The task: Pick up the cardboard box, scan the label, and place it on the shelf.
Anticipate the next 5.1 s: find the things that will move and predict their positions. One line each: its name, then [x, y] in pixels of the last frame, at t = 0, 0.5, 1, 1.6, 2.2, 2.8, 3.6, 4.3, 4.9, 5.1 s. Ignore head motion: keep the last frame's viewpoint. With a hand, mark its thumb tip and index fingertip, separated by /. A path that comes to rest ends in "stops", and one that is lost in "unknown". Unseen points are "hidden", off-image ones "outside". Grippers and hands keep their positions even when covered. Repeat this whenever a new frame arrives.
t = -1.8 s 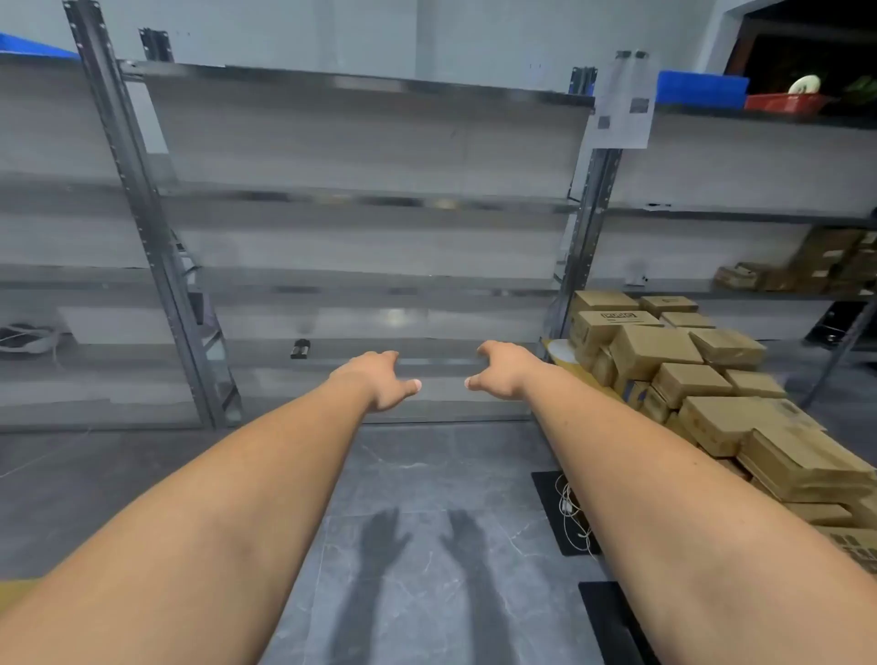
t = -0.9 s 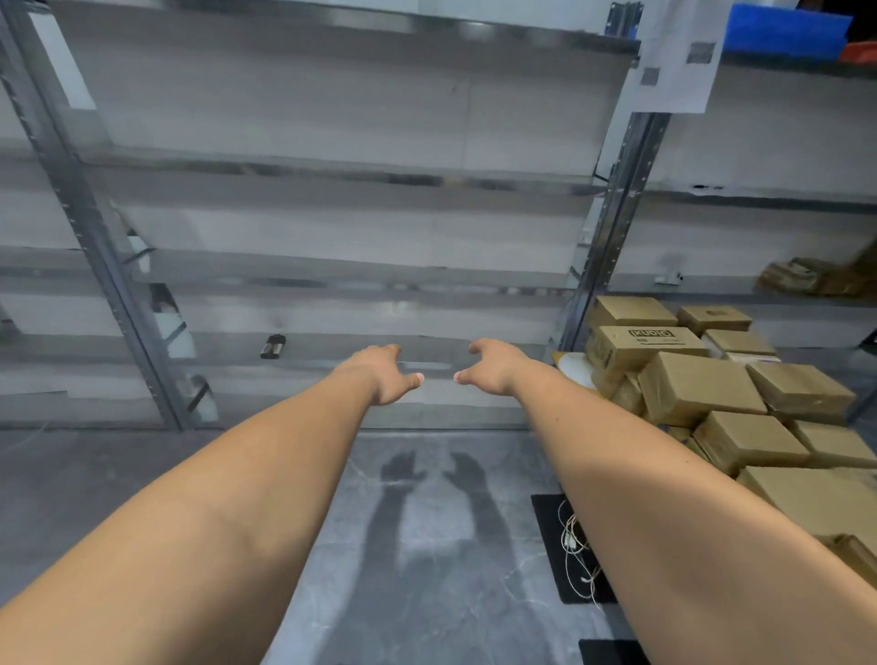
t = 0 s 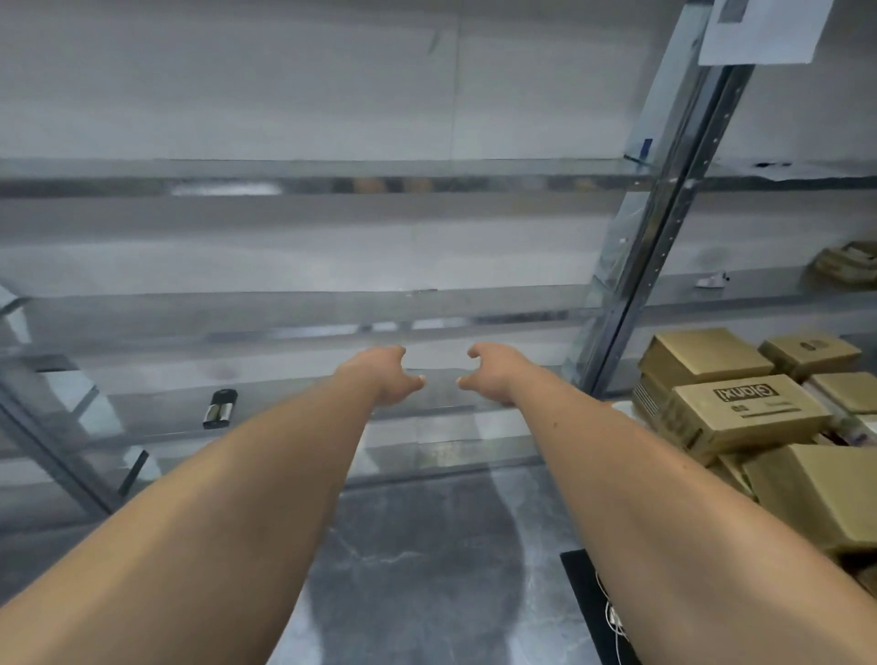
small cardboard box with handwritten white label: [703, 359] [703, 359] [703, 359] [703, 359] [708, 355] [716, 339] [790, 338] [784, 371] [786, 369] [793, 370]
left hand: [426, 374]/[398, 345] [528, 303]/[504, 283] [610, 302]/[601, 286] [647, 330]/[647, 321] [653, 337]/[651, 332] [654, 325]/[662, 323] [712, 337]/[722, 332] [714, 356]/[724, 343] [726, 356]/[741, 341] [732, 352]/[748, 337]
right hand: [458, 377]/[472, 346] [551, 313]/[565, 299] [636, 315]/[648, 317] [670, 321]/[702, 338] [651, 323]/[706, 341] [671, 307]/[719, 321] [756, 297]/[809, 318] [813, 366]/[840, 354] [754, 324]/[829, 351] [766, 326]/[831, 346]

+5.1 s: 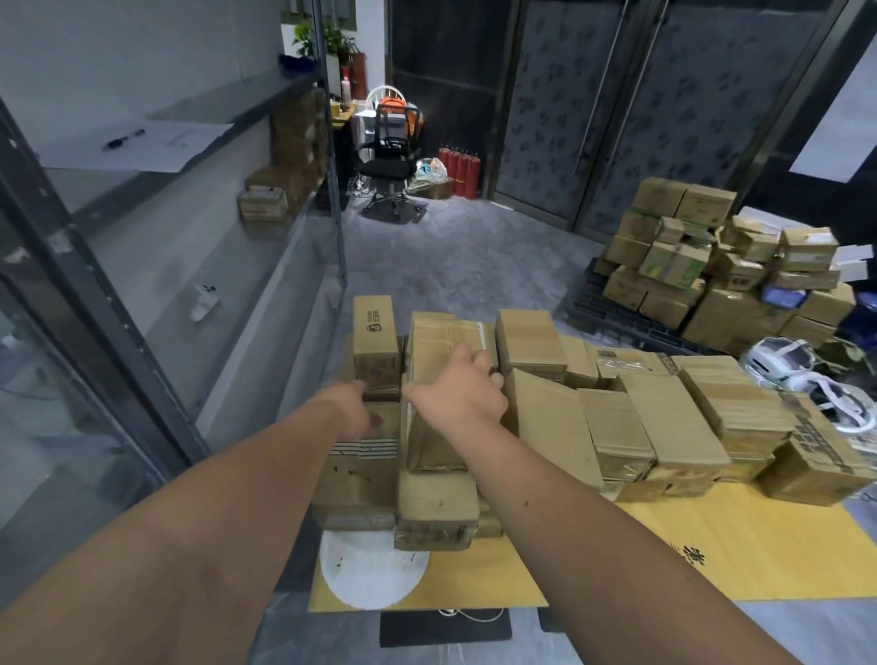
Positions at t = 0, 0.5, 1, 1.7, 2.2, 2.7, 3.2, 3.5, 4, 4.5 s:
small cardboard box with handwritten white label: [444, 391] [419, 380] [425, 388] [427, 389] [411, 372] [354, 369] [202, 508] outside hidden hidden
left hand: [381, 414]/[360, 376] [367, 393]/[352, 379] [379, 369]/[362, 360] [442, 442]/[389, 354] [429, 436]/[376, 349] [373, 444]/[305, 342] [270, 583]/[94, 515] outside unknown
right hand: [408, 385]/[457, 355] [449, 372]/[467, 366] [468, 380]/[466, 379] [482, 378]/[474, 386] [477, 374]/[471, 384] [420, 389]/[434, 366] [298, 487]/[299, 445] outside unknown

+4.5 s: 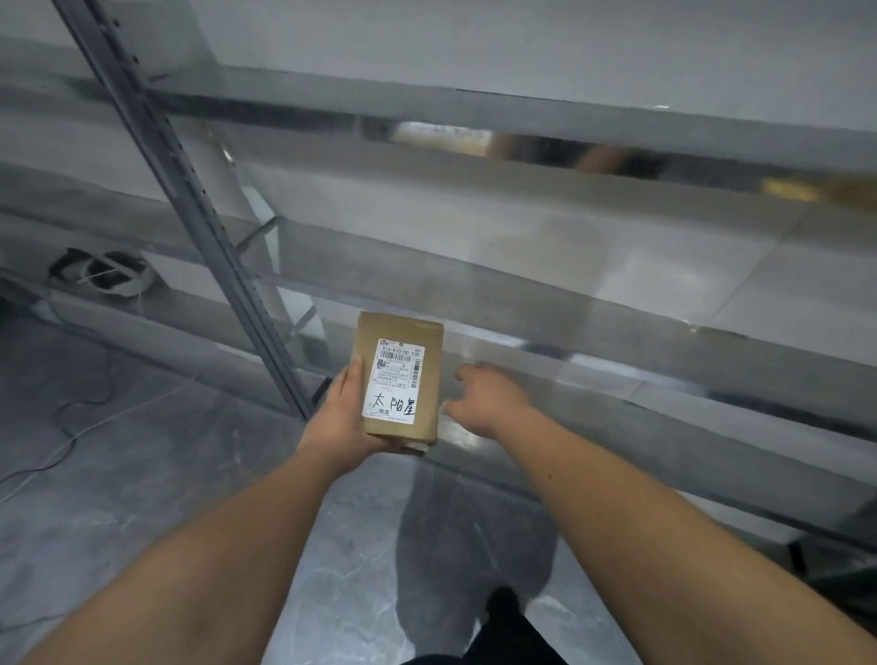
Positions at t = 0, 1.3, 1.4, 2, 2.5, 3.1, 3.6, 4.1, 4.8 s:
small cardboard box with handwritten white label: [397, 381] [304, 334] [303, 338] [340, 349] [356, 343] [347, 345] [326, 341] [280, 319] [273, 252]
black handheld barcode scanner: [411, 372] [411, 372] [411, 372] [411, 372] [410, 367] [411, 367] [374, 382] [352, 364] [349, 290]
left hand: [413, 447]/[354, 350] [297, 371]/[294, 316] [294, 376]/[291, 319] [333, 381]/[329, 333] [354, 373]/[342, 328] [351, 372]/[333, 336] [331, 374]/[325, 334] [280, 358]/[278, 314] [283, 300]/[262, 238]
right hand: [447, 400]/[458, 377] [340, 354]/[365, 349] [338, 354]/[366, 348] [375, 375]/[393, 371] [387, 374]/[415, 365] [394, 365]/[417, 363] [367, 381]/[368, 383] [340, 368]/[349, 342] [330, 261]/[339, 268]

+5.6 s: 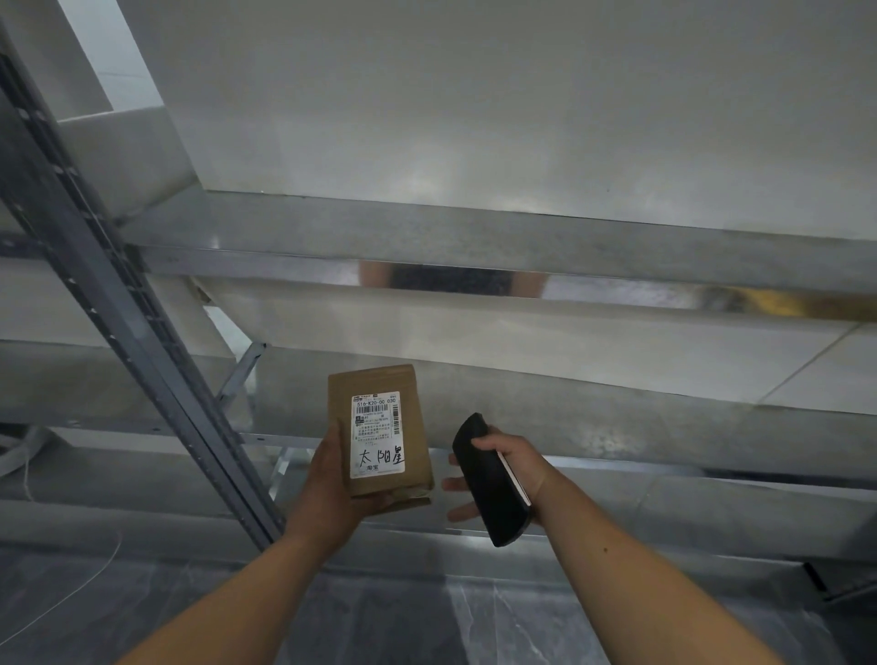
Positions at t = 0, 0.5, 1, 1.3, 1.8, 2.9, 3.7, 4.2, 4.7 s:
small cardboard box with handwritten white label: [380, 435] [378, 420] [376, 406] [373, 404] [357, 413] [359, 433] [401, 465] [374, 460] [235, 440]
black handheld barcode scanner: [492, 479] [481, 472] [477, 465] [475, 460] [474, 473] [476, 489] [538, 589] [507, 586] [396, 553]
left hand: [408, 495]/[365, 418] [404, 480]/[357, 404] [399, 464]/[345, 388] [398, 459]/[350, 387] [388, 477]/[344, 392] [374, 500]/[332, 401] [407, 526]/[331, 426] [388, 525]/[308, 420] [291, 512]/[152, 401]
right hand: [463, 451]/[455, 440] [448, 438]/[454, 410] [446, 439]/[448, 409] [449, 431]/[448, 449] [458, 424]/[447, 463] [428, 469]/[454, 476] [477, 585]/[517, 575] [438, 588]/[474, 569] [294, 614]/[372, 550]

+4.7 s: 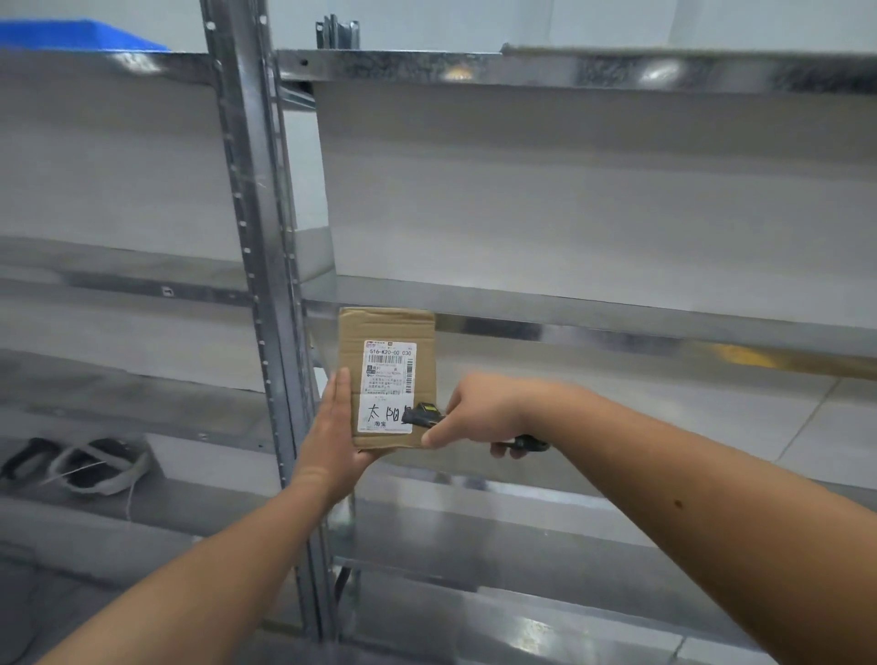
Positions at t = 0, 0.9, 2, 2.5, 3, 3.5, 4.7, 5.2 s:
small cardboard box with handwritten white label: [388, 378] [328, 269] [339, 241] [346, 238] [341, 240] [338, 239] hidden hidden
black handheld barcode scanner: [474, 428] [400, 326] [372, 294] [391, 291] [400, 294] [414, 315] outside outside
left hand: [400, 444]/[339, 364] [345, 336]/[284, 264] [342, 300]/[333, 241] [347, 278]/[342, 241] [352, 285]/[331, 248] [387, 316]/[383, 281] outside/[764, 605] outside
right hand: [426, 442]/[459, 436] [359, 332]/[387, 330] [340, 293]/[366, 295] [359, 292]/[386, 294] [367, 294]/[398, 296] [384, 312]/[416, 320] outside outside

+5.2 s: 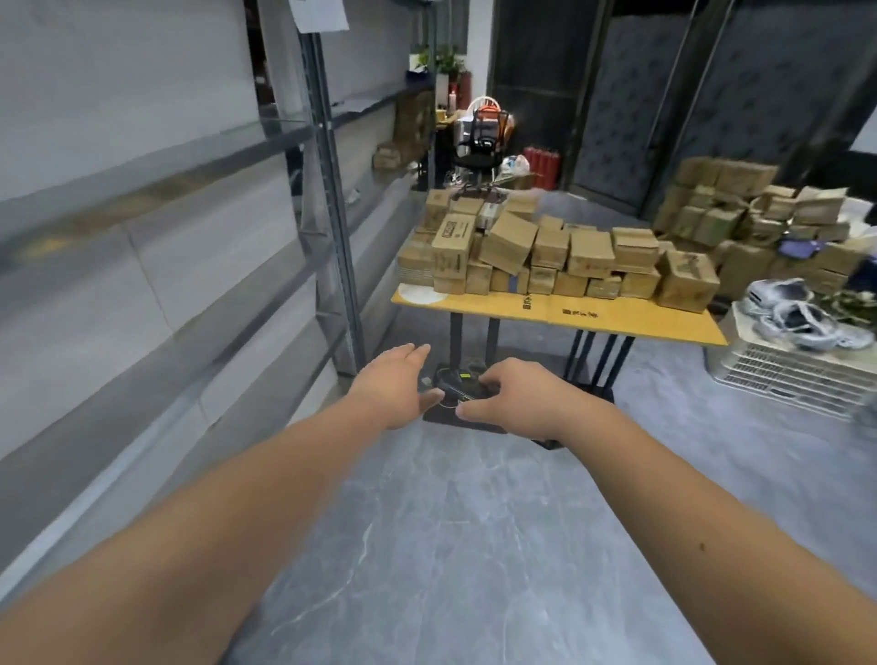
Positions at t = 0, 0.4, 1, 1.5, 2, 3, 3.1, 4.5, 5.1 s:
black handheld barcode scanner: [485, 400] [503, 318] [486, 246] [494, 227] [489, 224] [494, 203] [497, 201] [608, 216] [601, 201]
long Glanxi cardboard box: [452, 244] [452, 244] [452, 244] [452, 244] [454, 240] [464, 196] [468, 194] [575, 224] [564, 219]
left hand: [440, 388]/[423, 336] [466, 321]/[458, 287] [457, 260]/[446, 244] [464, 239]/[449, 227] [469, 246]/[453, 229] [474, 197]/[460, 187] [477, 193]/[463, 184] [567, 207]/[560, 209] [535, 216]/[548, 206]
right hand: [454, 405]/[484, 413] [476, 318]/[495, 326] [465, 241]/[481, 249] [480, 225]/[490, 233] [476, 220]/[484, 226] [478, 201]/[490, 205] [481, 199]/[493, 203] [594, 212]/[603, 219] [587, 199]/[597, 207]

